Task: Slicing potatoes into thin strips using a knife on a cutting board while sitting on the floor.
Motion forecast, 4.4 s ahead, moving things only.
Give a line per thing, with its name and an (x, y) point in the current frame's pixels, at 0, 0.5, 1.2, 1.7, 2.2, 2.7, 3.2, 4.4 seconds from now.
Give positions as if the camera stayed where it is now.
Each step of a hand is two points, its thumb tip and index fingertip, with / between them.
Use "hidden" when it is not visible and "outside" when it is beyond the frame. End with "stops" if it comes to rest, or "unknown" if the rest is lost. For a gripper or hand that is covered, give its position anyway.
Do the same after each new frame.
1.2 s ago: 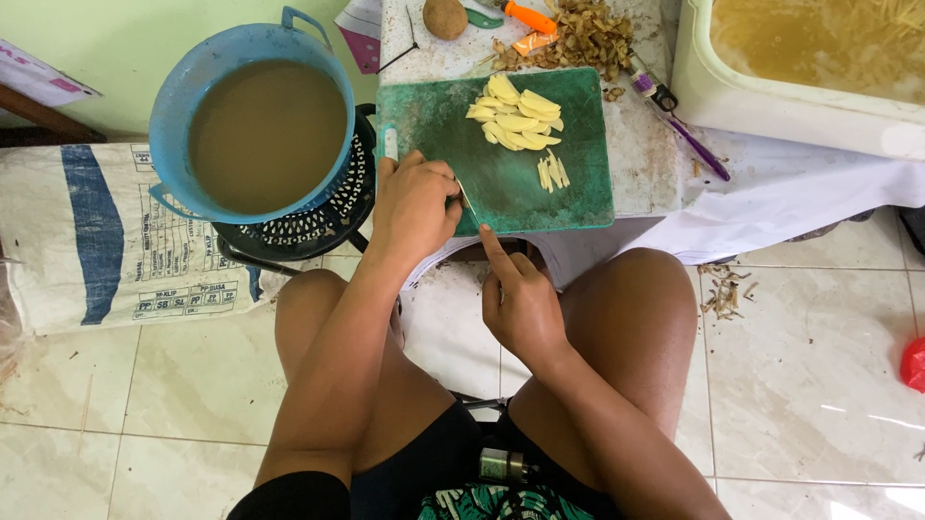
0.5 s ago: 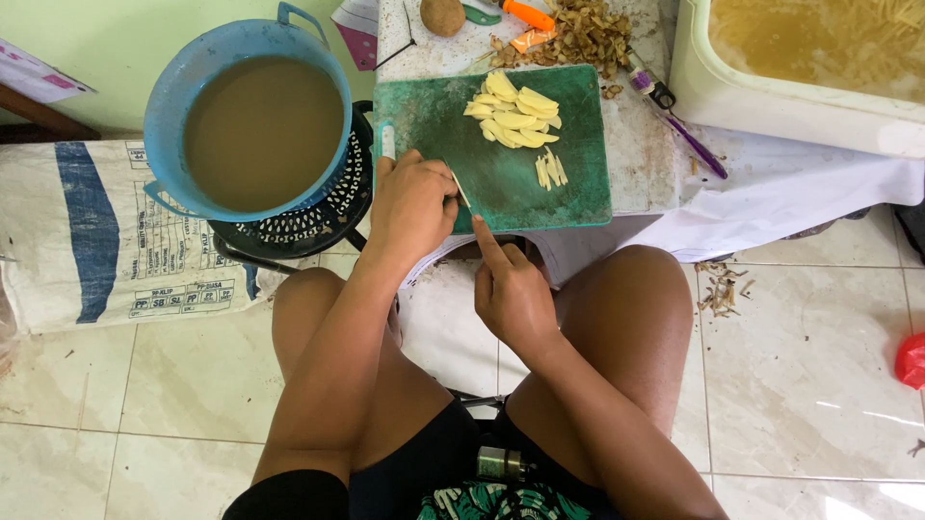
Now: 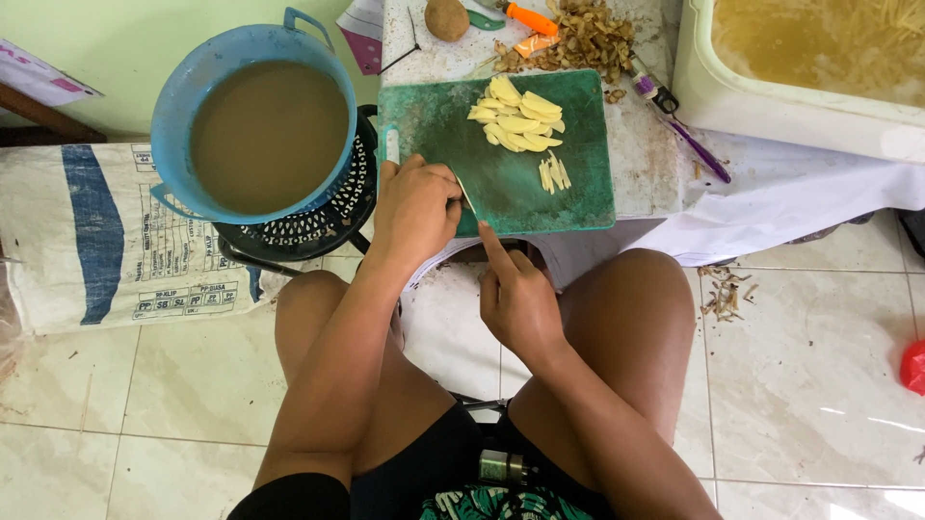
small kitchen knife: (474, 212) (495, 215) (476, 218) (471, 210) (466, 200) (489, 222) (481, 223) (467, 208)
right hand: (498, 270)/(481, 224) (520, 273)/(505, 225) (500, 273)/(482, 225) (497, 270)/(479, 223) (488, 260)/(473, 212) (514, 279)/(499, 231) (506, 277)/(488, 230) (488, 265)/(474, 220)

